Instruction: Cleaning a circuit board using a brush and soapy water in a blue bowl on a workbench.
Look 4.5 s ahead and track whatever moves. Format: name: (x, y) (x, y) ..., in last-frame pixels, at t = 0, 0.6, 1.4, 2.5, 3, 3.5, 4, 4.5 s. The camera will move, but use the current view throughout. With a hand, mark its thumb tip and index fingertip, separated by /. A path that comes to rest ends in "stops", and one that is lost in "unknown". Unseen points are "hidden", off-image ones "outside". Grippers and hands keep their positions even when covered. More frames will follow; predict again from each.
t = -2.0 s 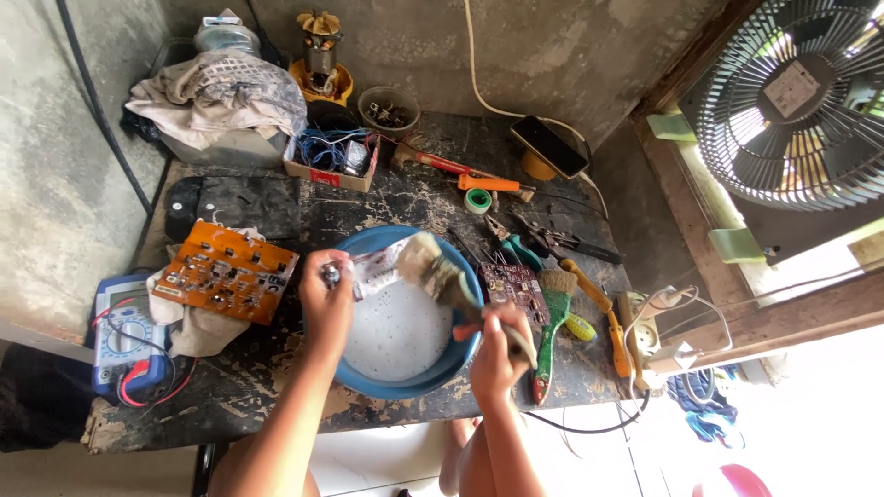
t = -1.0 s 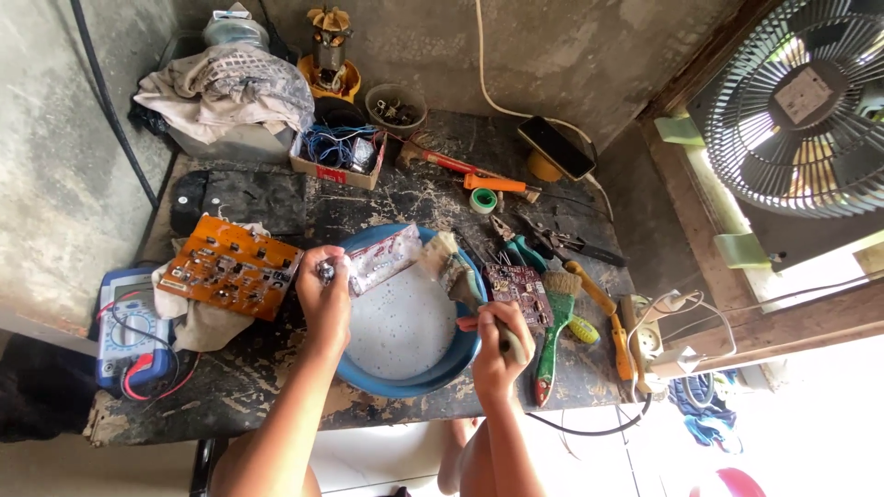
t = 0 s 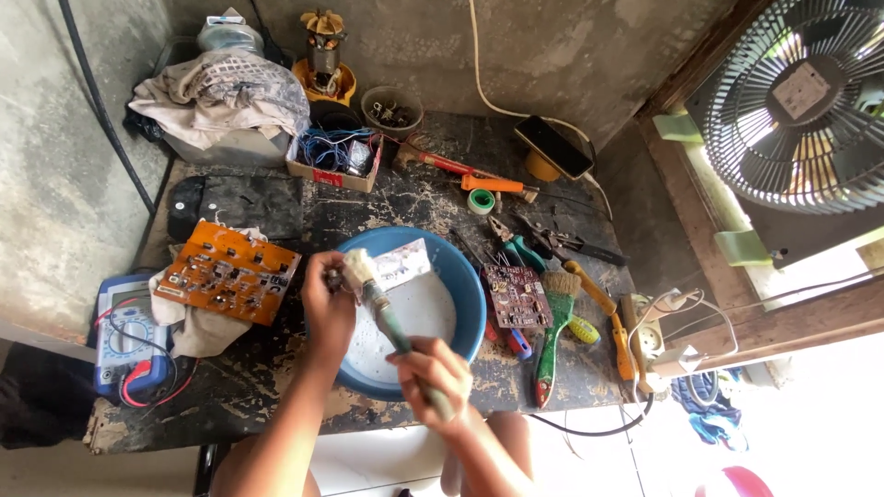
small white circuit board: (388, 268) (397, 278) (385, 273) (392, 310) (385, 320) (375, 318) (372, 323) (374, 332)
olive-handled paintbrush with pale bristles: (389, 324) (394, 321) (469, 281) (445, 293) (436, 303) (392, 333) (397, 339) (413, 331)
left hand: (357, 275)/(349, 262) (370, 280)/(360, 263) (357, 265)/(346, 258) (376, 295)/(378, 255) (323, 276)/(371, 265) (303, 282)/(356, 260) stops
right hand: (409, 363)/(396, 361) (408, 361)/(399, 362) (493, 298)/(483, 298) (494, 311)/(484, 312) (479, 343)/(471, 342) (413, 370)/(402, 366) (421, 378)/(411, 374) (439, 361)/(431, 358)

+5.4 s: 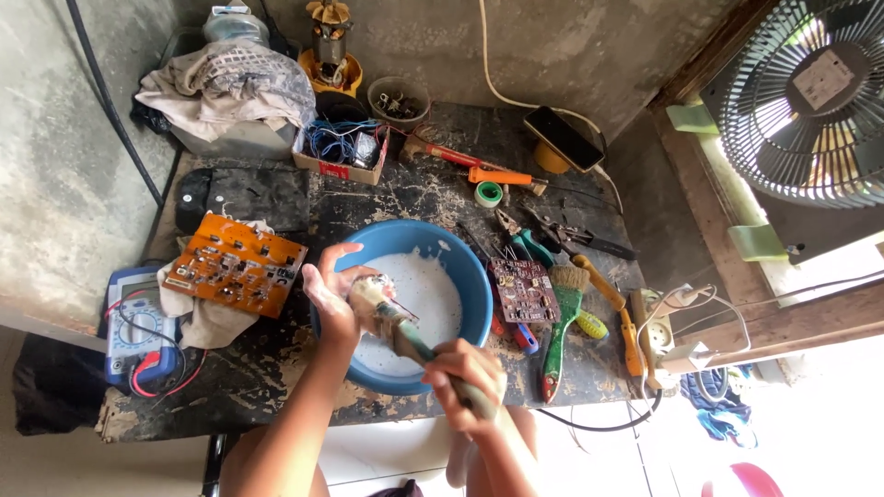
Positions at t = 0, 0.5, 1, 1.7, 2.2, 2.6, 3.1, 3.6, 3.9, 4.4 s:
olive-handled paintbrush with pale bristles: (410, 341) (421, 333) (447, 322) (452, 292) (459, 293) (443, 303) (451, 294) (439, 309) stops
left hand: (304, 266)/(358, 250) (304, 268)/(361, 249) (307, 265)/(356, 250) (375, 271)/(372, 264) (371, 263)/(373, 264) (332, 256)/(368, 257) (333, 258)/(368, 257) (349, 258)/(367, 267) (365, 260)/(366, 262) (363, 258)/(362, 259)
right hand: (435, 371)/(429, 368) (451, 365)/(440, 364) (470, 341)/(462, 351) (484, 314)/(477, 311) (503, 318)/(495, 321) (493, 323)/(482, 326) (479, 315)/(468, 316) (473, 324)/(464, 328) (480, 315)/(470, 319) (486, 317)/(473, 320)

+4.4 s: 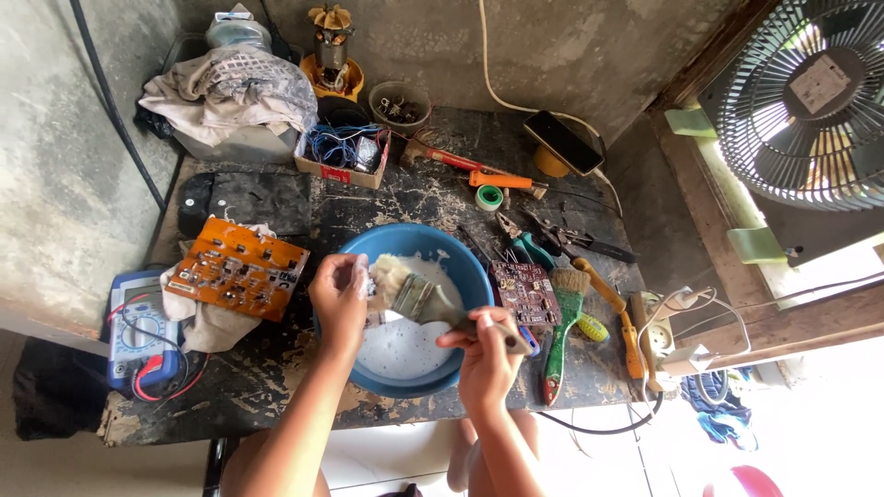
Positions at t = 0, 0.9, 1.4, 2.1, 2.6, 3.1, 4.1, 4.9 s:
left hand: (365, 261)/(363, 263) (341, 254)/(372, 265) (332, 255)/(373, 269) (333, 253)/(376, 272) (329, 255)/(370, 275) (331, 256)/(375, 273) (326, 255)/(369, 271) (319, 255)/(361, 280)
right hand: (486, 320)/(474, 323) (492, 302)/(484, 304) (454, 303)/(447, 308) (461, 305)/(451, 311) (459, 310)/(451, 311) (469, 305)/(460, 306) (492, 318)/(480, 318) (489, 326)/(477, 327)

